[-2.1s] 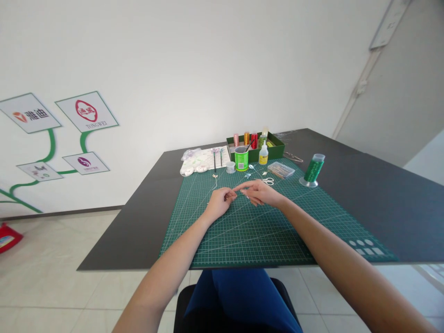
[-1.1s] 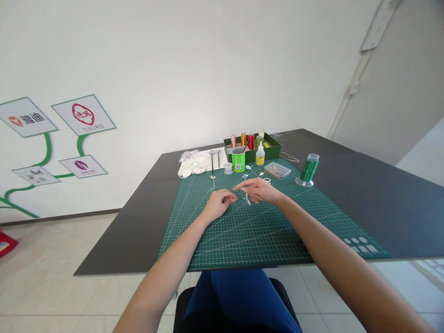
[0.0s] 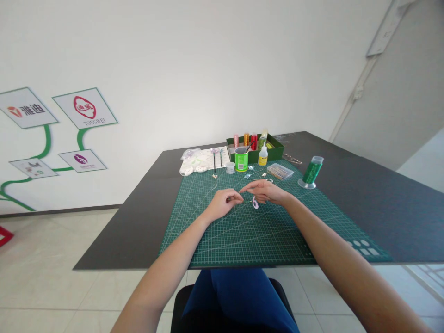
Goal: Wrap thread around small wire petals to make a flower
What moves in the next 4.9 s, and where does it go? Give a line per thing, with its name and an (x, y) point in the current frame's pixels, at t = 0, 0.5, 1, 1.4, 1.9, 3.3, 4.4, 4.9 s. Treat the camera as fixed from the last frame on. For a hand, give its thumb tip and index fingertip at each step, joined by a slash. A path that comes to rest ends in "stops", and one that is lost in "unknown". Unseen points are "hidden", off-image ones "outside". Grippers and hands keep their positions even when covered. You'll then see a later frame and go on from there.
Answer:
pink and white wire petal sprig: (255, 203) (252, 194) (249, 189) (248, 188) (247, 187) (216, 175) (237, 177) (240, 182)
left hand: (243, 201)/(243, 203) (241, 195)/(240, 196) (239, 192)/(237, 193) (239, 191)/(237, 190) (238, 191)/(238, 190) (216, 178)/(214, 175) (230, 186)/(229, 183) (235, 189)/(234, 187)
right hand: (247, 191)/(239, 193) (247, 195)/(238, 195) (245, 192)/(238, 193) (244, 192)/(237, 194) (245, 193)/(237, 193) (260, 173)/(255, 170) (242, 188)/(237, 177) (231, 202)/(227, 192)

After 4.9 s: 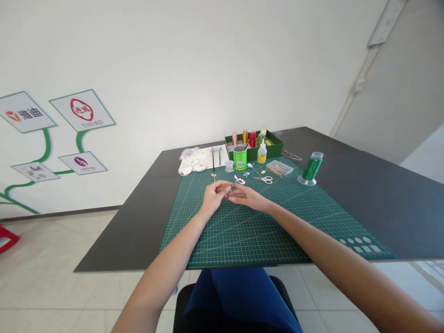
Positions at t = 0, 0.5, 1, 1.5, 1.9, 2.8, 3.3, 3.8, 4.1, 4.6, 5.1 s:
pink and white wire petal sprig: (239, 180) (233, 175) (229, 175) (229, 178) (234, 184) (244, 193) (245, 195) (246, 196) (246, 197) stops
left hand: (233, 188)/(232, 185) (228, 184)/(226, 181) (224, 183)/(223, 180) (222, 186)/(223, 183) (224, 190)/(228, 189) (232, 195)/(236, 195) (233, 197)/(237, 196) (233, 197)/(237, 198) (234, 198)/(237, 199) (235, 200)/(239, 201) (235, 201)/(239, 202)
right hand: (230, 201)/(226, 191) (235, 185)/(228, 189) (232, 192)/(226, 193) (230, 198)/(224, 199) (232, 194)/(226, 196) (239, 182)/(233, 184) (239, 183)/(232, 184) stops

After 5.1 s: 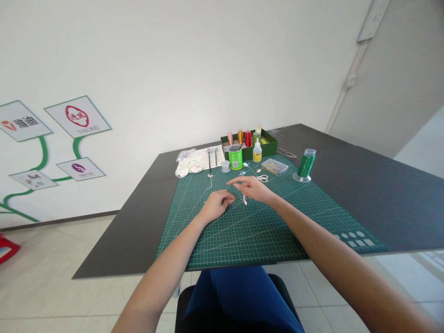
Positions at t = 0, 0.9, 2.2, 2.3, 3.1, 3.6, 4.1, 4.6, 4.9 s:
pink and white wire petal sprig: (244, 200) (244, 200) (245, 194) (244, 193) (238, 183) (235, 179) (231, 176) (228, 175) (227, 175)
left hand: (232, 201)/(236, 202) (232, 201)/(235, 203) (234, 196)/(234, 197) (233, 195)/(233, 196) (229, 189)/(228, 189) (226, 186)/(225, 186) (222, 184)/(223, 182) (219, 184)/(221, 182) (218, 184)/(220, 182)
right hand: (233, 186)/(227, 186) (235, 186)/(228, 186) (239, 181)/(233, 182) (239, 181)/(233, 182) (235, 187)/(232, 190) (235, 192)/(229, 193) (235, 193)/(230, 196) (235, 197)/(229, 200) (235, 199)/(230, 203)

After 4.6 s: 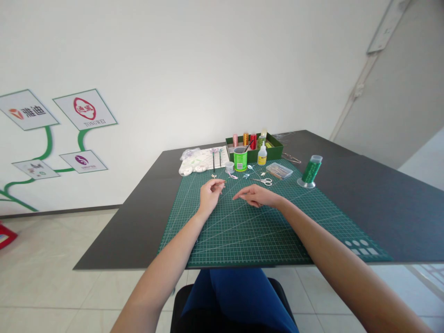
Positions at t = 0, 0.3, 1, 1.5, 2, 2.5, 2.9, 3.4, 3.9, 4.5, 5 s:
pink and white wire petal sprig: (233, 176) (232, 176) (232, 178) (232, 179) (237, 186) (244, 192) (247, 200) (250, 203) stops
left hand: (224, 184)/(225, 182) (223, 185)/(225, 182) (222, 186)/(224, 184) (223, 187)/(225, 185) (227, 192)/(229, 192) (233, 199)/(236, 199) (235, 201)/(238, 202) stops
right hand: (239, 198)/(233, 201) (239, 200)/(233, 204) (240, 201)/(232, 207) (240, 202)/(232, 208) (242, 199)/(229, 201) (242, 193)/(231, 194) (244, 188)/(233, 187) stops

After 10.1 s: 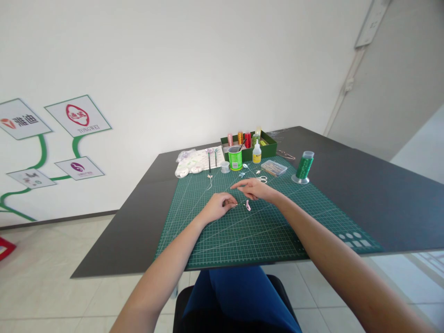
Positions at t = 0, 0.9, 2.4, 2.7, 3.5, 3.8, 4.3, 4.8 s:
pink and white wire petal sprig: (248, 205) (248, 204) (242, 189) stops
left hand: (235, 205)/(236, 206) (236, 204)/(236, 205) (234, 194)/(231, 190) stops

